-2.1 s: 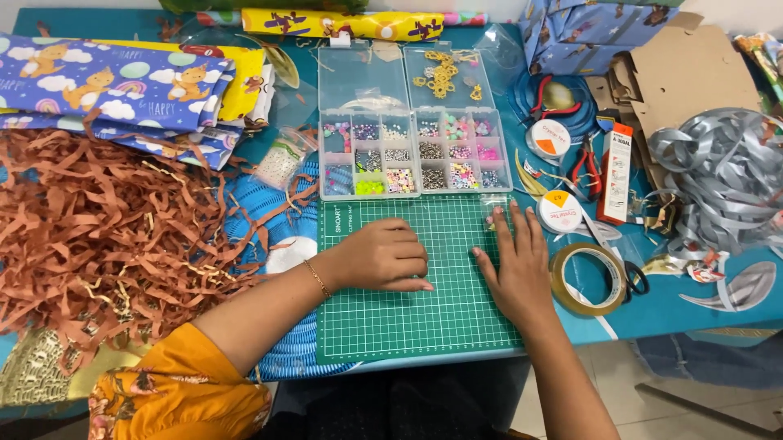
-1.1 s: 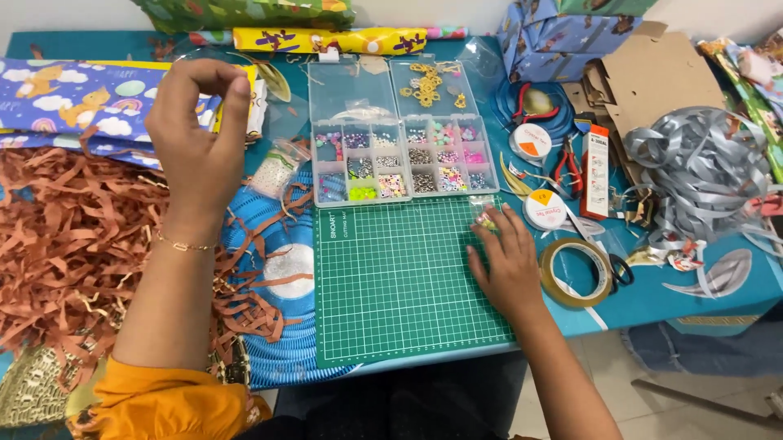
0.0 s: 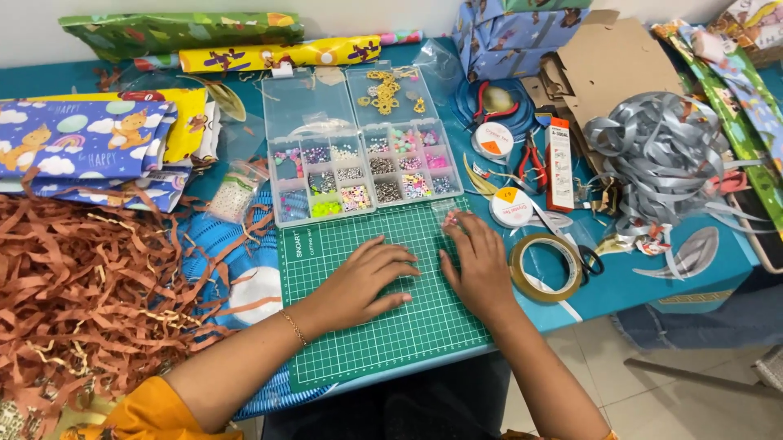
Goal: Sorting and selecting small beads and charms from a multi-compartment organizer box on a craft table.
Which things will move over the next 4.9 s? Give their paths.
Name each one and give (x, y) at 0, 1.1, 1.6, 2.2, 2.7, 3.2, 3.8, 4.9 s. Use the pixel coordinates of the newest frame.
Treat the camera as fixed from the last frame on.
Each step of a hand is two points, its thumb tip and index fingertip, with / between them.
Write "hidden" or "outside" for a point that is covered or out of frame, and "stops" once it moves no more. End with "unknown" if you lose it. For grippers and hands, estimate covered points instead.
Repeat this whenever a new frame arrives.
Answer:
plastic bag of white beads: (235, 194) (235, 194) (235, 194) (272, 116) (267, 153) (259, 143) (238, 160) (225, 182)
small clear zip bag: hidden hidden hidden hidden hidden hidden (341, 116) (348, 197)
left hand: (414, 301)/(415, 276) (394, 306)/(415, 276) (411, 305)/(414, 270) (306, 173)/(233, 88) (275, 158)/(259, 122) (286, 159)/(240, 117) (250, 185)/(202, 133) (338, 199)/(336, 181)
right hand: (442, 250)/(444, 226) (292, 297)/(289, 289) (237, 172)/(255, 163) (296, 102)/(294, 109) (285, 144)/(279, 136) (295, 123)/(288, 110) (341, 117)/(347, 111) (363, 199)/(357, 194)

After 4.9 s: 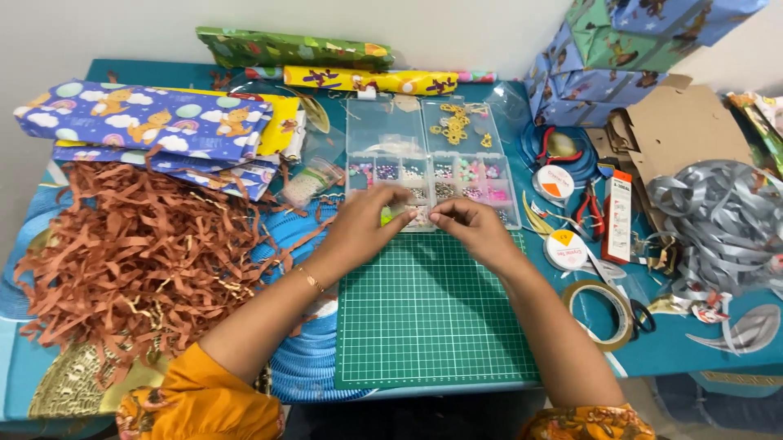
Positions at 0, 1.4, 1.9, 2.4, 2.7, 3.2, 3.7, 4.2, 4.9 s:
small clear zip bag: (420, 215) (427, 230) (426, 229) (426, 226) (423, 228) (423, 232) (416, 220) (415, 218) (410, 213)
left hand: (412, 216)/(412, 200) (423, 221)/(427, 221) (426, 228)/(424, 202) (435, 232)/(437, 209) (432, 232)/(434, 208) (431, 240)/(434, 221) (428, 234)/(422, 202) (427, 230)/(423, 202) (421, 225)/(409, 197)
right hand: (432, 220)/(427, 214) (431, 227)/(433, 227) (434, 223)/(441, 224) (435, 226)/(436, 225) (422, 237)/(428, 226) (423, 236)/(420, 237) (477, 173)/(470, 167) (467, 174)/(467, 170) (422, 213)/(409, 201)

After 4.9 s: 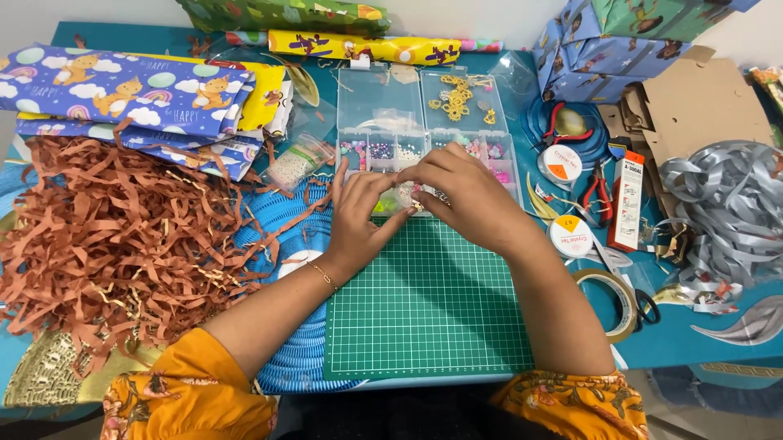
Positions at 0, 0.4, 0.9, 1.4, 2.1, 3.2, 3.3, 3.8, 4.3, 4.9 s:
right hand: (415, 196)/(401, 183) (458, 150)/(441, 128) (466, 155)/(466, 151) (470, 146)/(472, 138) (462, 153)/(465, 146) (420, 194)/(423, 190) (420, 192)/(424, 190) (423, 217)/(412, 216) (485, 151)/(463, 134) (490, 145)/(484, 141)

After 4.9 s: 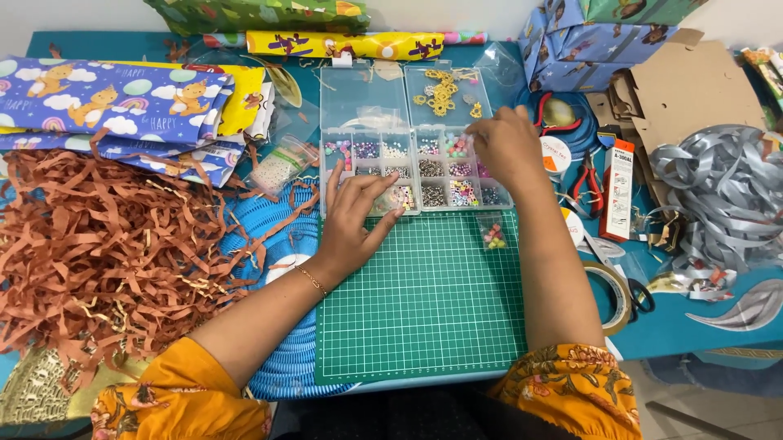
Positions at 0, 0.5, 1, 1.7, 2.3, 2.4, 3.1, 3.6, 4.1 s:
small clear zip bag: (388, 200) (387, 199) (387, 200) (383, 199) (382, 200) (382, 201) (397, 198) (399, 205) (406, 217)
left hand: (401, 209)/(397, 174) (400, 209)/(397, 175) (402, 209)/(393, 173) (399, 209)/(386, 174) (395, 208)/(388, 175) (396, 209)/(389, 174) (400, 214)/(391, 174) (395, 208)/(398, 203) (404, 212)/(400, 210)
right hand: (478, 140)/(472, 136) (464, 144)/(462, 140) (439, 138)/(438, 138) (393, 190)/(398, 184) (399, 211)/(395, 209) (402, 214)/(398, 212) (413, 198)/(411, 196) (408, 202)/(406, 198) (414, 214)/(420, 211)

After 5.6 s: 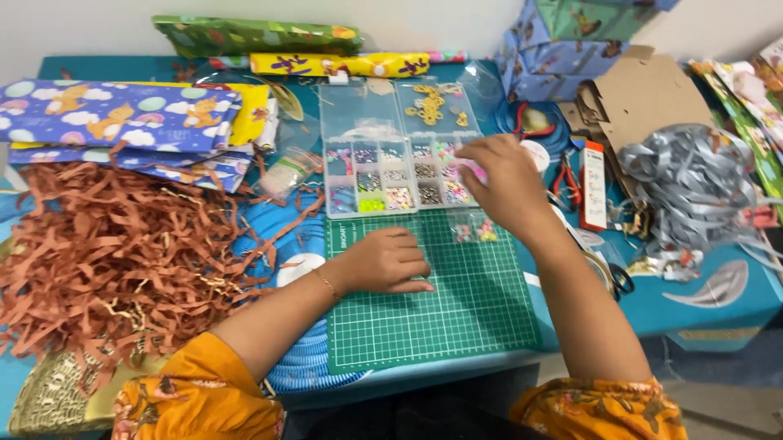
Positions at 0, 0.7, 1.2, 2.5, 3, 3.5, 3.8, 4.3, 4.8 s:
small clear zip bag: hidden (384, 108) (417, 231) (412, 225) (412, 225) (411, 227) (410, 227) (413, 222) (415, 222)
left hand: (435, 288)/(417, 272) (434, 276)/(427, 259) (421, 236)/(420, 217) (406, 218)/(406, 218) (414, 227)/(407, 223) (412, 224)/(411, 217) (409, 223)/(403, 222) (411, 229)/(405, 214) (417, 229)/(420, 210)
right hand: (460, 170)/(456, 158) (390, 112)/(396, 110) (421, 232)/(411, 229) (415, 220)/(412, 216) (414, 223)/(410, 218) (414, 223)/(418, 224) (415, 223)/(421, 225) stops

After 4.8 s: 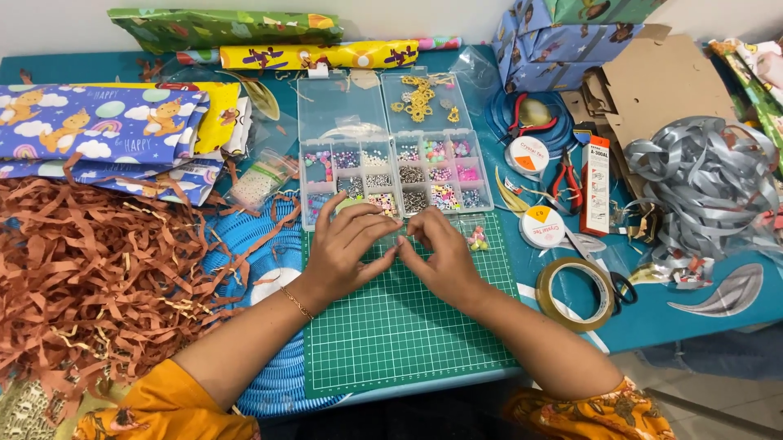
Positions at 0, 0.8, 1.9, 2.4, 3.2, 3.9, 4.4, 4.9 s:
small clear zip bag: (396, 237) (383, 236) (384, 235) (382, 230) stops
left hand: (399, 245)/(400, 226) (398, 242)/(396, 219) (401, 247)/(397, 218) (396, 239)/(386, 207) (398, 242)/(383, 206) (398, 242)/(386, 206) (397, 242)/(392, 210) (397, 242)/(388, 204)
right hand: (401, 236)/(409, 237) (476, 188)/(461, 180) (469, 172)/(463, 169) (409, 216)/(402, 209) (466, 167)/(462, 160) (473, 162)/(474, 159) (434, 195)/(415, 176) (455, 173)/(437, 155)

